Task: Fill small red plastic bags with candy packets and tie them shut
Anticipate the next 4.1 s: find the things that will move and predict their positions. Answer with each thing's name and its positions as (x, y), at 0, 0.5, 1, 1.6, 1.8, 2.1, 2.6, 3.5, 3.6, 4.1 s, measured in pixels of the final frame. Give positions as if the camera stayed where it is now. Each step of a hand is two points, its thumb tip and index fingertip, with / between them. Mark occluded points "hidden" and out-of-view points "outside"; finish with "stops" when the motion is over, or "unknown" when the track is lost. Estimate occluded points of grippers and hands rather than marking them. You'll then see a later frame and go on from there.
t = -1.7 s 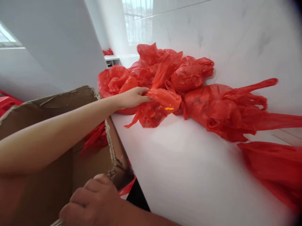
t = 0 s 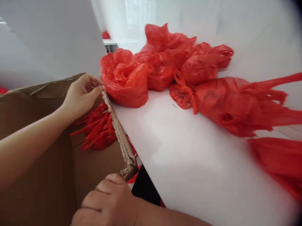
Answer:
small filled red plastic bag: (183, 95) (189, 99) (177, 105) (87, 159) (103, 154) (103, 140) (102, 139) hidden hidden hidden
left hand: (105, 90)/(106, 86) (184, 94)/(192, 88) (178, 93)/(174, 91) (102, 148)/(102, 149) (109, 145)/(109, 144) (111, 149)/(113, 146) (120, 153)/(121, 151) (163, 134)/(162, 122) (190, 141)/(188, 128) outside/(292, 188)

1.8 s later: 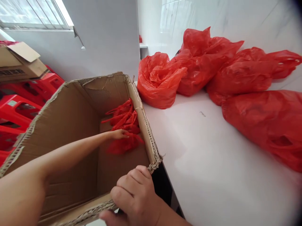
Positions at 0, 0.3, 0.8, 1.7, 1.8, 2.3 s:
small filled red plastic bag: (124, 144) (126, 132) (125, 131) hidden hidden hidden
left hand: (130, 138)/(129, 137) (131, 142)/(132, 139) (139, 148)/(139, 146) (197, 140)/(196, 127) (232, 156)/(228, 140) outside

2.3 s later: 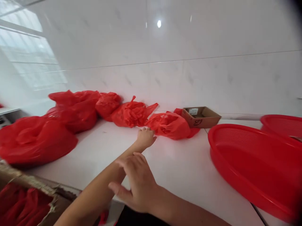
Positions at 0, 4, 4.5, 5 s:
red bag of spare plastic bags: (169, 126) (167, 128) (172, 140) (171, 141)
left hand: (155, 138)/(154, 135) (113, 191)/(116, 192) unknown
right hand: (107, 191)/(113, 167) (167, 125)/(169, 128) (188, 136)/(188, 140) (182, 128)/(188, 128)

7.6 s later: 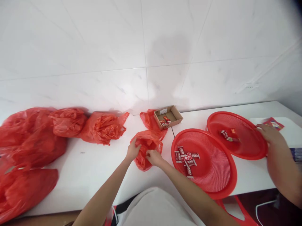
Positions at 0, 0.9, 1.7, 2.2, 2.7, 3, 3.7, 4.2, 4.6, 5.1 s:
red bag of spare plastic bags: (145, 149) (138, 134) (135, 135) stops
small thin red plastic bag: hidden hidden (147, 174) (144, 178) (135, 172) (153, 176) (152, 170) (150, 172) stops
handful of candy packets: (180, 154) (180, 154) (180, 154) (180, 154) (180, 154) (180, 154) (162, 161) (157, 172) stops
handful of candy packets: (190, 157) (190, 157) (190, 157) (190, 157) (190, 157) (190, 157) (190, 157) (189, 157) (187, 157) (179, 149)
left hand: (140, 144)/(139, 137) (134, 138)/(130, 129) (139, 161)/(144, 160) (139, 166)/(144, 160) (117, 164)/(120, 158) (145, 172)/(147, 168) (139, 166)/(143, 172) (132, 170)/(135, 173) (133, 169)/(135, 171) (132, 168)/(135, 168)

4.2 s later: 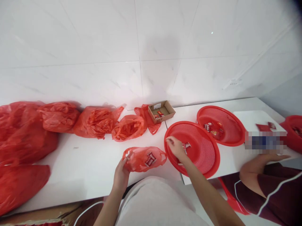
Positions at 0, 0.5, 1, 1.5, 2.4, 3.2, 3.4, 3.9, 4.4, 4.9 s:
small thin red plastic bag: (144, 159) (145, 159) (145, 159) (142, 160) (143, 161) (133, 163) (130, 168) (115, 160) (104, 168) (119, 197)
handful of candy packets: (180, 148) (179, 148) (171, 140) (139, 168) (139, 168) hidden hidden hidden hidden hidden
handful of candy packets: (182, 162) (182, 162) (182, 162) (182, 162) (177, 153) hidden hidden hidden hidden hidden
left hand: (127, 158)/(130, 160) (128, 157)/(130, 159) (127, 156)/(130, 157) (126, 158)/(127, 155) (129, 158)/(129, 154) (116, 165)/(115, 162) (106, 169)/(106, 170) (96, 164)/(99, 165) (89, 175)/(95, 165) (120, 180)/(126, 184)
right hand: (168, 143)/(165, 140) (182, 148)/(179, 145) (171, 139)/(168, 139) (166, 141)/(165, 137) (177, 150)/(180, 149) (151, 160)/(149, 150) (148, 164)/(146, 158) (128, 144)/(129, 142) (127, 148)/(127, 145) (121, 182)/(112, 179)

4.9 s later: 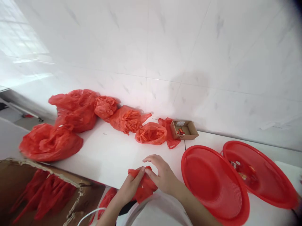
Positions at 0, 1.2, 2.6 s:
small thin red plastic bag: (144, 184) (139, 173) (113, 141)
left hand: (147, 169)/(149, 177) (137, 167)/(144, 161) (100, 134)/(104, 138)
right hand: (148, 172)/(142, 165) (141, 163)/(140, 169) (149, 155)/(147, 155)

